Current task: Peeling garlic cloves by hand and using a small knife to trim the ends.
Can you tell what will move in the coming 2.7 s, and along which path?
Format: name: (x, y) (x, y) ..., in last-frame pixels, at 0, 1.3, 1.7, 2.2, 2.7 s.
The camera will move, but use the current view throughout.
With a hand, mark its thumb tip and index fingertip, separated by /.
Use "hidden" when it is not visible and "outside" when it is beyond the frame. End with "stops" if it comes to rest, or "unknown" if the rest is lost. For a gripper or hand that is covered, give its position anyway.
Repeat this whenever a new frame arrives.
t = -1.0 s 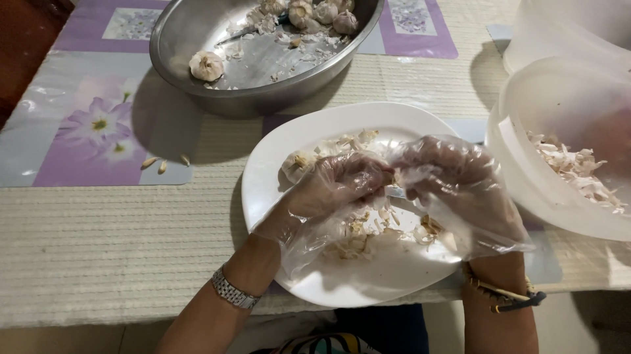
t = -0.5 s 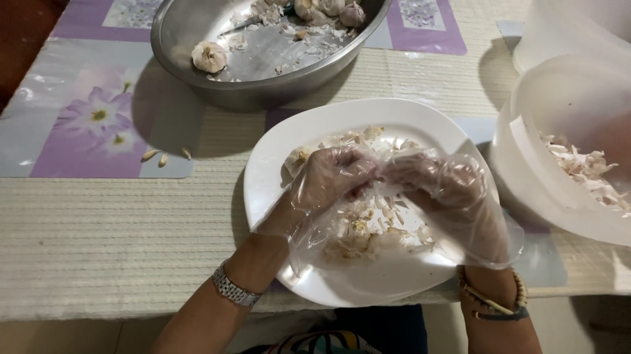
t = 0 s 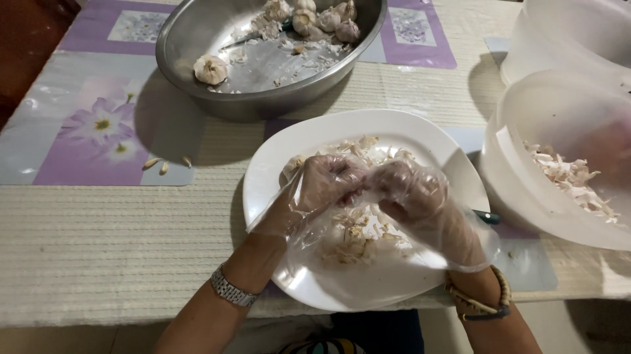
small garlic clove: (367, 184) (380, 179) stops
left hand: (367, 175)/(355, 179) (373, 182)/(378, 176) (363, 184)/(372, 168) stops
right hand: (373, 196)/(378, 186) (400, 186)/(405, 159) (390, 187)/(396, 170) (383, 182)/(391, 180) (394, 188)/(397, 168)

